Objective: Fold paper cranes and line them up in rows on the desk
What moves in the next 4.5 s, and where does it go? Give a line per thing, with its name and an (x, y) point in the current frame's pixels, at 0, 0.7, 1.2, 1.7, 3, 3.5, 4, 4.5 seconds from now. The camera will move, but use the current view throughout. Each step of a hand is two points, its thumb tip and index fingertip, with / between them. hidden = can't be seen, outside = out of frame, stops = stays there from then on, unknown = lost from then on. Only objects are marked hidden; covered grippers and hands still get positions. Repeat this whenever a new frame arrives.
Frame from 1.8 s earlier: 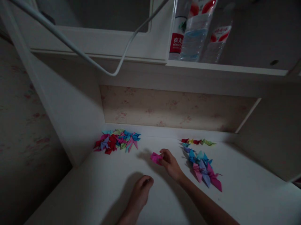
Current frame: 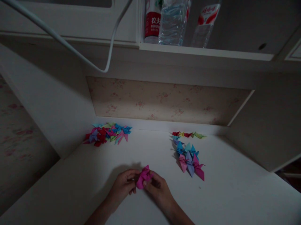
magenta paper crane: (144, 177) (144, 177) (141, 176) (152, 178) hidden (201, 155) stops
left hand: (138, 183)/(140, 176) (137, 182)/(143, 184) (136, 183)/(140, 182) (144, 184)/(145, 183) (142, 175)/(141, 180) (142, 179)/(142, 183) stops
right hand: (145, 183)/(142, 179) (145, 179)/(142, 169) (145, 179)/(141, 168) (154, 179)/(153, 183) unknown

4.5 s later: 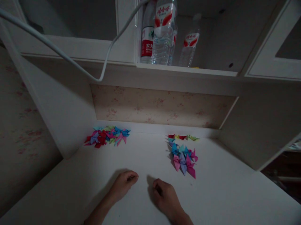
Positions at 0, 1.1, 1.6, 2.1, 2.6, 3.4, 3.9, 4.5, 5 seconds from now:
blue origami boat: (119, 131) (119, 131) (119, 131) (124, 132) (148, 175) (150, 177) (151, 175) (150, 176) (150, 177)
left hand: (139, 176)/(139, 179) (128, 143)/(129, 143) (132, 137)/(130, 135) (128, 136)/(130, 134) (143, 170)/(145, 170) (146, 174)/(146, 174) (147, 175)/(146, 181) (146, 176)/(145, 181) (143, 175)/(141, 169)
right hand: (156, 189)/(154, 190) (154, 184)/(153, 187) (156, 175)/(156, 178) (156, 173)/(156, 178) (156, 174)/(154, 168) (157, 175)/(155, 182) (159, 175)/(157, 181) (155, 180)/(157, 187) (156, 180)/(158, 188)

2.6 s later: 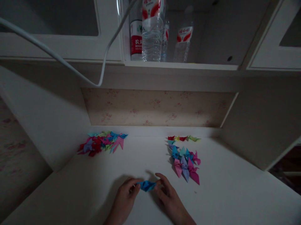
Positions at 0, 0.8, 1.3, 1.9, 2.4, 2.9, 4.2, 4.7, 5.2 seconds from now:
blue origami boat: (147, 186) (149, 188) (151, 186) (149, 187) (149, 188) (144, 175) (180, 140) stops
left hand: (141, 181)/(144, 180) (144, 186)/(145, 185) (145, 188)/(145, 194) (143, 188)/(143, 194) (140, 188)/(139, 179) (138, 178)/(136, 177) (177, 140)/(178, 140) (179, 141)/(178, 139) (178, 140)/(177, 138)
right hand: (155, 186)/(154, 177) (157, 187)/(155, 194) (158, 187)/(157, 193) (155, 192)/(157, 200) (155, 193)/(158, 202) (154, 192)/(152, 197) unknown

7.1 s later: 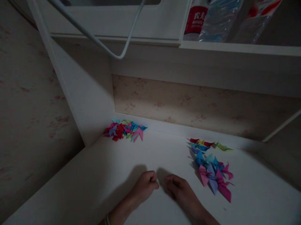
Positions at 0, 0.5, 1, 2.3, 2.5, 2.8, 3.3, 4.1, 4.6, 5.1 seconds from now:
blue origami boat: (143, 128) (143, 128) (145, 127) (166, 187) (166, 188) (166, 188) (166, 189) (166, 189) (166, 185) (166, 183)
left hand: (156, 187)/(153, 184) (157, 187)/(153, 183) (159, 184)/(154, 181) (163, 177)/(160, 188) (163, 178)/(158, 189) (164, 178)/(159, 189) (162, 180)/(158, 189) (164, 181)/(158, 190) (163, 177)/(158, 187) (162, 174)/(158, 184)
right hand: (166, 181)/(164, 187) (145, 134)/(146, 131) (145, 134)/(145, 131) (174, 186)/(169, 186) (173, 187)/(168, 186) (172, 187)/(168, 186) (172, 187)/(168, 187) (172, 187)/(168, 187) (173, 186)/(169, 186) (173, 184)/(170, 184)

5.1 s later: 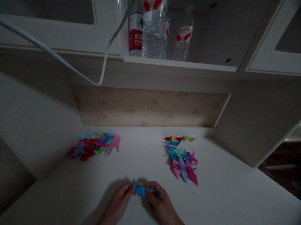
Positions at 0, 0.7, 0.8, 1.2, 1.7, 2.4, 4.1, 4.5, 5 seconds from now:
blue origami boat: (141, 190) (142, 189) (142, 189) (141, 188) (145, 184) (143, 188) (180, 157) (187, 144) hidden
left hand: (135, 183)/(133, 194) (137, 186)/(135, 195) (137, 186)/(136, 194) (137, 186)/(137, 195) (138, 188)/(138, 195) (139, 189)/(139, 194) (140, 192)/(141, 197) (139, 189)/(140, 196) (139, 187)/(139, 196)
right hand: (145, 189)/(144, 189) (149, 184)/(146, 188) (150, 185)/(147, 191) (149, 185)/(146, 192) (153, 181)/(151, 189) (152, 183)/(149, 188) (187, 158)/(184, 159) (191, 140)/(191, 142) unknown

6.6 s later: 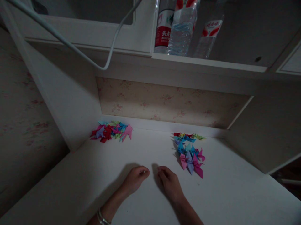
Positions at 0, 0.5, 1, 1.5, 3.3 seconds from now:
pink half-folded paper: (127, 132) (127, 132) (128, 129) (128, 131) (159, 167)
left hand: (150, 171)/(151, 175) (144, 160)/(145, 164) (128, 135)/(128, 135) (129, 135)/(128, 136) (159, 175)/(160, 173)
right hand: (160, 170)/(157, 171) (157, 176)/(152, 179) (160, 174)/(155, 176) (161, 173)/(156, 173) (160, 171)/(157, 175)

